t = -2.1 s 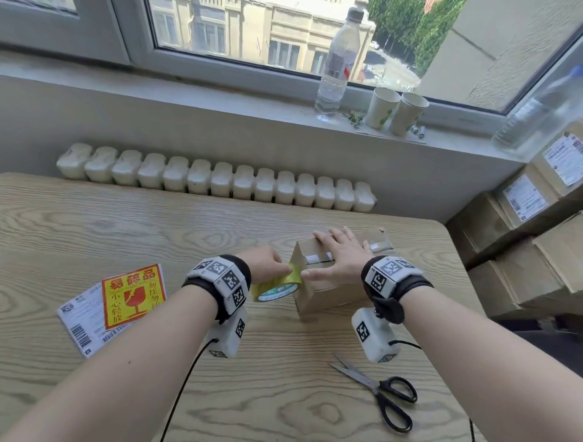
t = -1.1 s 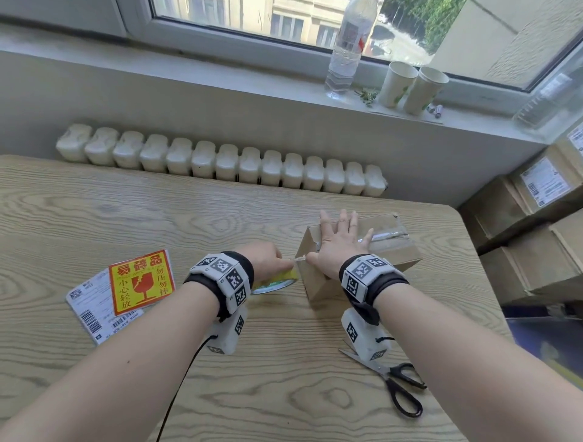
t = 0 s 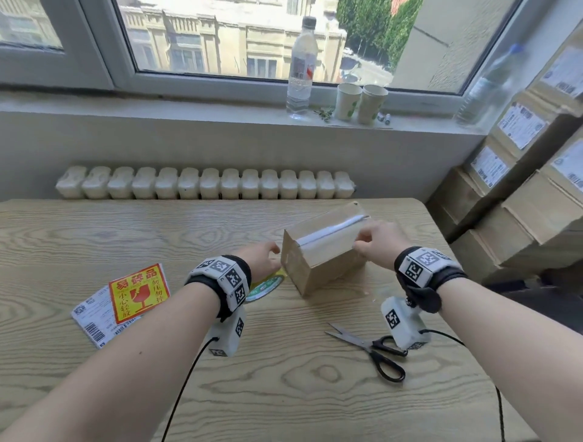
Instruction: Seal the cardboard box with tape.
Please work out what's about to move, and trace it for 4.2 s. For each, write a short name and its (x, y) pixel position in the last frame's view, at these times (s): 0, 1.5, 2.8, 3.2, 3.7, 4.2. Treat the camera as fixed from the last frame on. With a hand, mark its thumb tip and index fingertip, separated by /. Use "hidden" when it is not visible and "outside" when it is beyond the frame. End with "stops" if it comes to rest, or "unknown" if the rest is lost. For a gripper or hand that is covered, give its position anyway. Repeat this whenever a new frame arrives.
roll of yellowish clear tape: (264, 285) (268, 293) (261, 285) (245, 295) (252, 269) (250, 248)
black-handled scissors: (371, 349) (360, 316) (313, 281) (318, 301) (366, 296) (363, 298)
left hand: (279, 260)/(278, 247) (281, 267)/(282, 264) (275, 259)/(276, 261) (259, 271)/(260, 271) (262, 254)/(259, 252) (282, 230)/(284, 240)
right hand: (356, 242)/(354, 250) (369, 333)/(380, 330) (306, 285)/(328, 303) (308, 307)/(334, 318) (373, 297)/(387, 301) (382, 237)/(379, 229)

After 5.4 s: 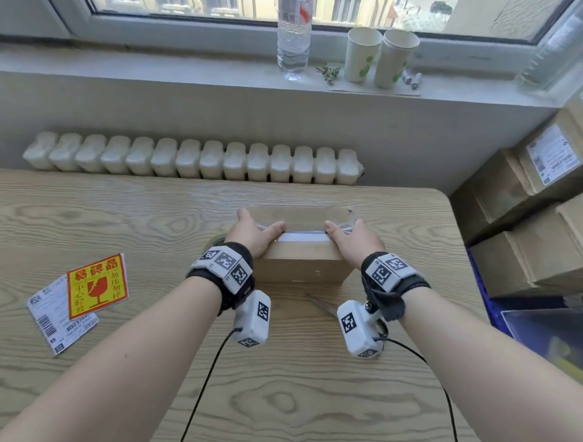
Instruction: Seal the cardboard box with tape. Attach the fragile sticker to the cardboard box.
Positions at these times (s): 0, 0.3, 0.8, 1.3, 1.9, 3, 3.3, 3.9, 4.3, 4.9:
small cardboard box: (302, 244) (301, 244) (284, 244) (272, 319) (261, 327) (255, 331) stops
red and yellow fragile sticker: (97, 286) (97, 286) (97, 286) (97, 286) (97, 286) (97, 286) (97, 286) (93, 284) (86, 265) (155, 217)
left hand: (284, 221)/(248, 215) (260, 213)/(255, 225) (262, 194)/(256, 211) (223, 287)/(212, 296) (209, 302)/(206, 304) (29, 288)/(32, 282) (46, 283)/(43, 269) (81, 283)/(74, 263) (66, 239)/(67, 243) (133, 196)/(133, 204)
right hand: (326, 221)/(351, 229) (345, 216)/(346, 236) (323, 238)/(335, 223) (304, 284)/(324, 288) (324, 295)/(312, 294) (91, 286)/(90, 286) (105, 274)/(112, 251) (108, 268)/(106, 257) (99, 231)/(87, 226) (159, 189)/(153, 189)

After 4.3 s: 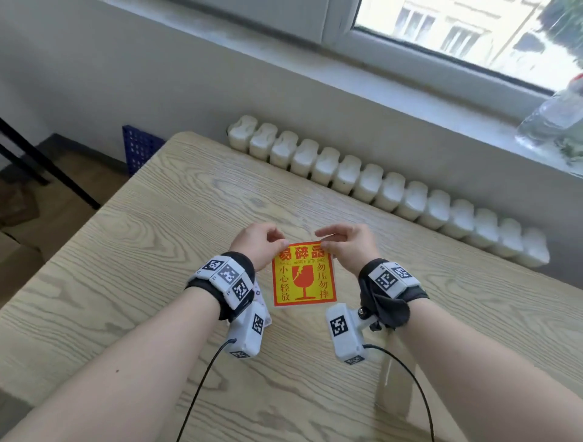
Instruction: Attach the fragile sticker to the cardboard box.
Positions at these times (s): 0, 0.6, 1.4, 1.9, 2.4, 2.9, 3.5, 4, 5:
red and yellow fragile sticker: (303, 273) (491, 292) (573, 341) (573, 337) (535, 330) (534, 332) (535, 341) (517, 299) (507, 314)
white backing paper: hidden hidden hidden hidden hidden hidden hidden (417, 242) (311, 260)
left hand: (288, 240)/(285, 243) (464, 259)/(472, 271) outside/(581, 301) (563, 290)/(575, 304) (551, 285)/(563, 298) (556, 291)/(565, 301) (549, 290)/(539, 292) (444, 258)/(459, 272) (370, 265)/(355, 260)
right hand: (321, 245)/(314, 236) (497, 263)/(488, 260) (571, 300)/(568, 294) (565, 300)/(561, 300) (553, 298)/(548, 295) (557, 297)/(551, 307) (546, 293)/(548, 307) (552, 294)/(550, 309) (546, 293)/(544, 306)

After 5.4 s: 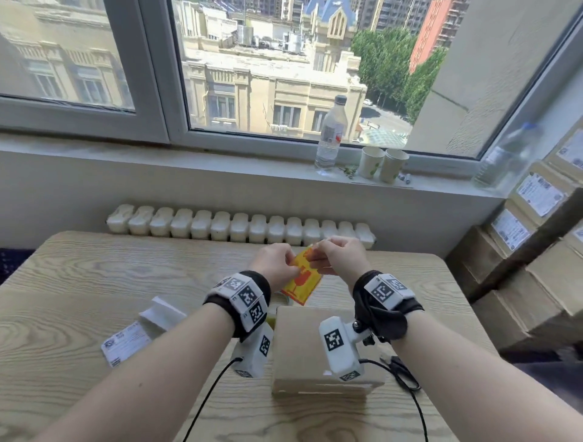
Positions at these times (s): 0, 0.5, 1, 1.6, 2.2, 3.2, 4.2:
red and yellow fragile sticker: (303, 275) (324, 299) (327, 335) (330, 338) (323, 337) stops
left hand: (298, 269)/(294, 266) (314, 306)/(312, 297) (319, 349)/(307, 317) (330, 363)/(319, 291) (303, 356)/(308, 304) (309, 321)/(291, 304) (313, 353)/(299, 293)
right hand: (317, 245)/(313, 253) (342, 311)/(351, 310) (341, 352)/(355, 345) (336, 351)/(340, 309) (348, 356)/(341, 307) (338, 316)/(348, 307) (334, 335)/(347, 298)

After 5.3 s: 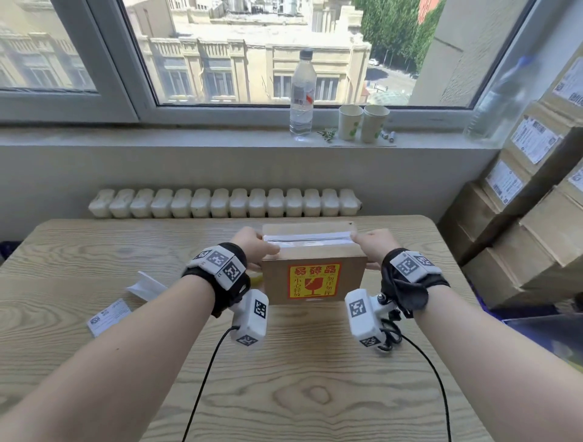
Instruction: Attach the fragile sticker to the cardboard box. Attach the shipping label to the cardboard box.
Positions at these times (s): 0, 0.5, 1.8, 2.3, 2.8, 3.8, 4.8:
small cardboard box: (312, 262) (321, 235) (310, 262) stops
red and yellow fragile sticker: (313, 281) (323, 253) (311, 274) stops
white shipping label: (109, 318) (109, 318) (109, 318) (109, 318) (116, 329) (208, 256) (259, 244)
left hand: (279, 249)/(271, 249) (286, 236)/(286, 219) (217, 251)/(215, 246) (108, 323)/(104, 313) (117, 330)/(101, 311) (179, 242)/(173, 258) (263, 219)/(262, 225)
right hand: (344, 234)/(352, 246) (362, 230)/(362, 219) (259, 234)/(252, 235) (145, 314)/(142, 317) (146, 317)/(139, 318) (237, 257)/(238, 257) (286, 229)/(288, 225)

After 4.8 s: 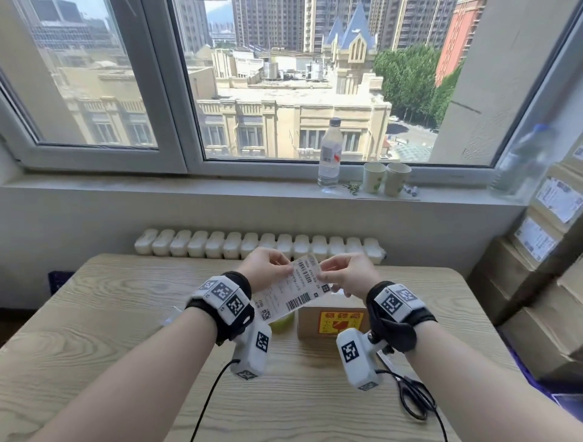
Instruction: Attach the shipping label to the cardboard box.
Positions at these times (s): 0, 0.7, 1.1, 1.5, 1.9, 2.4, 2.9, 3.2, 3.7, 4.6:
white shipping label: (291, 288) (299, 306) (318, 294) (304, 297) (299, 299) (291, 301) (287, 299) (291, 298) (297, 302) (302, 264)
left hand: (294, 265)/(294, 271) (293, 262)/(292, 265) (293, 262)/(292, 264) (296, 265)/(302, 270) (295, 265)/(299, 269) (295, 264)/(298, 269) (296, 264)/(298, 269) (298, 268)/(297, 273) (298, 271)/(298, 276) (201, 306)/(199, 316)
right hand: (316, 275)/(317, 272) (314, 276)/(316, 275) (308, 274)/(312, 275) (300, 270)/(301, 269) (298, 272)/(299, 269) (296, 272)/(297, 270) (297, 273)/(297, 272) (303, 271)/(301, 276) (303, 275)/(302, 278) (327, 256)/(321, 259)

